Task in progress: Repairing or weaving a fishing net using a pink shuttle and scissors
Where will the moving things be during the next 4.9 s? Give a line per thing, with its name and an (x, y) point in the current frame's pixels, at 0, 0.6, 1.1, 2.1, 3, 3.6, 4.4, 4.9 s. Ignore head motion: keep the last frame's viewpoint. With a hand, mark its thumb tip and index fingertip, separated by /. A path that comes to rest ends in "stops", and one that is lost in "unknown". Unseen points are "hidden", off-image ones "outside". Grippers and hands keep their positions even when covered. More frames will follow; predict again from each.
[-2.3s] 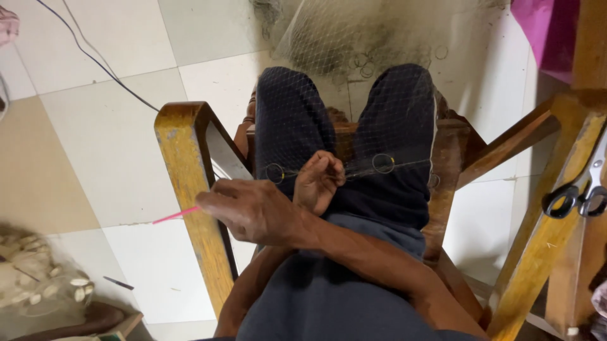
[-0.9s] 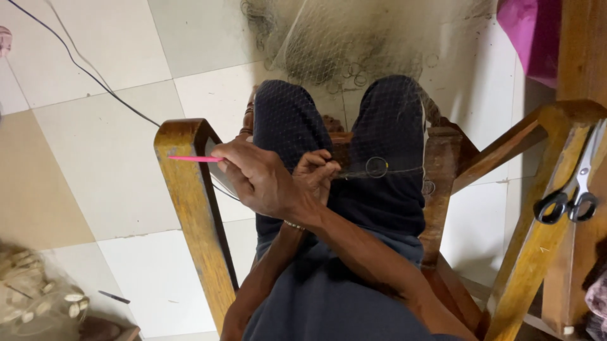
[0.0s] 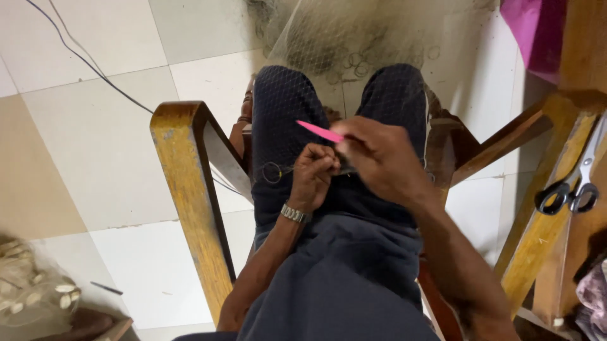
pink netting shuttle: (334, 136) (368, 143) (367, 146) (243, 199) (214, 195) (209, 182) (205, 185) (208, 190)
left hand: (331, 159)/(322, 155) (313, 153)/(322, 160) (315, 153)/(323, 160) (323, 163)/(323, 161) (330, 162)/(320, 160) (331, 159)/(319, 159) (328, 155)/(316, 155) (327, 156)/(315, 156)
right hand: (336, 145)/(324, 137) (372, 143)/(361, 143) (369, 146)/(360, 147) (243, 192)/(241, 192) (215, 191)/(216, 196) (214, 180)/(215, 182) (209, 182)/(208, 186) (213, 187)/(213, 190)

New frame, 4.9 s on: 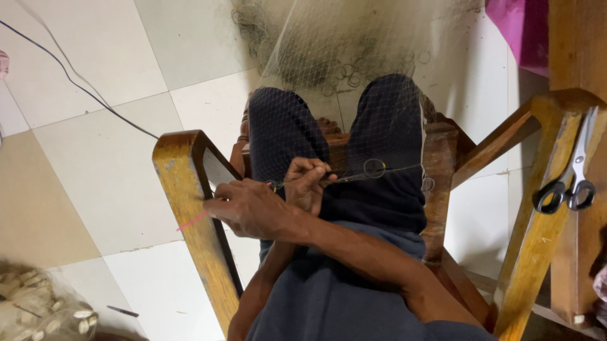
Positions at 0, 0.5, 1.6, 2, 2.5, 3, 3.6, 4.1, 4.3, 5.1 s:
pink netting shuttle: (209, 212) (234, 201) (341, 172) (335, 172) (319, 158) (312, 151) (372, 163) (337, 188) (316, 193) (177, 214)
fine mesh fishing net with rings: (341, 106) (339, 105) (334, 103) (336, 104) (332, 106) (324, 109) (334, 113) (337, 112) (339, 112) (325, 113)
right hand: (213, 210)/(213, 212) (226, 198)/(225, 204) (352, 177)/(348, 170) (343, 178)/(340, 169) (313, 161)/(317, 156) (307, 150)/(306, 150) (354, 164)/(348, 168) (323, 192)/(320, 191) (300, 201)/(303, 199) (177, 220)/(163, 213)

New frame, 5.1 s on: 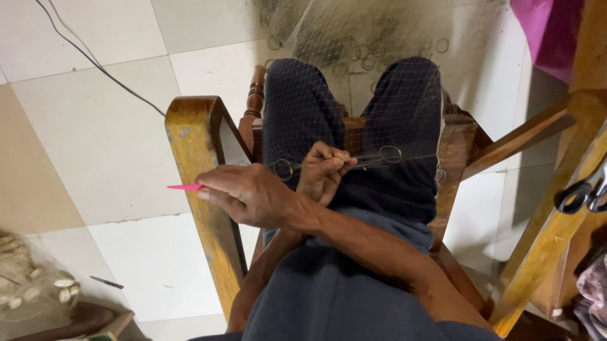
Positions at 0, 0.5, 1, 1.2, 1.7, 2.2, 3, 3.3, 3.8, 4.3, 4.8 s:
pink netting shuttle: (201, 188) (208, 191) (227, 212) (230, 189) (220, 187) (310, 151) (387, 128) (386, 129) (390, 129) (375, 133) (345, 151)
left hand: (341, 162)/(330, 160) (340, 163)/(329, 164) (343, 161)/(331, 155) (344, 164)/(331, 155) (341, 160)/(329, 153) (337, 152)/(328, 154) (333, 148)/(335, 151) stops
right hand: (202, 194)/(186, 185) (216, 197)/(203, 187) (252, 206)/(222, 197) (244, 197)/(226, 183) (244, 191)/(220, 183) (317, 145)/(320, 145) (395, 129)/(384, 129) (394, 132)/(383, 131) (393, 130)/(385, 131) (380, 131)/(373, 132) (336, 162)/(334, 150)

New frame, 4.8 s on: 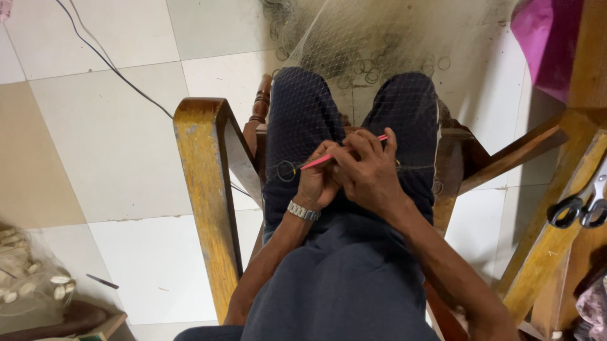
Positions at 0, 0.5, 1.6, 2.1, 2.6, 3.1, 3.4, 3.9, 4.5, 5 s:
pink netting shuttle: (341, 152) (285, 238) (428, 110) (405, 144) (374, 161) (413, 163) (413, 170) (416, 179) (420, 155) (413, 158)
black-handled scissors: (588, 195) (588, 195) (588, 195) (588, 195) (588, 195) (588, 195) (588, 195) (588, 195) (588, 195) (601, 203)
left hand: (331, 148)/(334, 151) (328, 148)/(333, 152) (330, 153)/(338, 149) (327, 163)/(332, 158) (330, 167)/(333, 165) (337, 179)/(340, 166) outside/(423, 338) outside (336, 208)/(339, 200) (338, 214)/(340, 207)
right hand: (333, 162)/(332, 151) (291, 232)/(288, 227) (412, 120)/(416, 119) (402, 149)/(400, 144) (378, 163)/(374, 160) (414, 169)/(413, 161) (414, 175)/(412, 168) (418, 173)/(431, 146) (415, 160)/(425, 145) (585, 218)/outside

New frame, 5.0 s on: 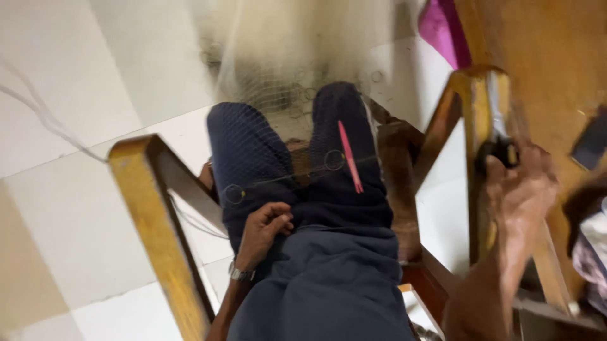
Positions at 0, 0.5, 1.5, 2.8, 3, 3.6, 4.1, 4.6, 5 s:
black-handled scissors: (499, 137) (511, 143) (295, 173) (286, 165) (284, 163) (277, 161) (278, 161) (280, 160) (288, 163)
fine mesh fishing net with rings: (292, 106) (292, 106) (287, 111) (280, 112) stops
left hand: (287, 216)/(289, 209) (271, 199)/(277, 193) (276, 149)/(277, 147) (276, 152)/(277, 153) (277, 152)/(278, 153) (276, 152)/(278, 155) (274, 153)/(276, 156) (275, 152)/(277, 155) (275, 154)/(273, 149)
right hand: (493, 155)/(512, 139) (525, 163)/(524, 168) (317, 201)/(308, 182) (305, 183)/(306, 181) (299, 178)/(301, 178) (291, 179)/(297, 179) (292, 181)/(299, 179) (294, 179)/(300, 177) (304, 181)/(304, 177)

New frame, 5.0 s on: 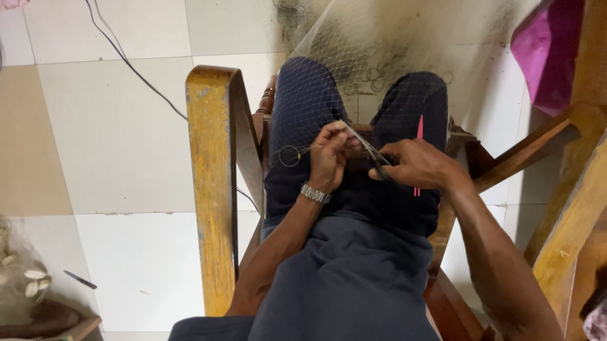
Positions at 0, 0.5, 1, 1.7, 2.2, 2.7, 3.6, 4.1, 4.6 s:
black-handled scissors: (369, 150) (389, 171) (392, 166) (391, 173) (391, 164) (372, 155) (361, 148) stops
left hand: (343, 133)/(342, 126) (338, 133)/(341, 128) (339, 139)/(340, 139) (335, 140)/(335, 141) stops
right hand: (378, 173)/(375, 168) (391, 195)/(386, 189) (393, 193)/(383, 182) (390, 200)/(384, 186) (405, 197)/(398, 173) (384, 181)/(389, 166) (369, 169)/(378, 157) stops

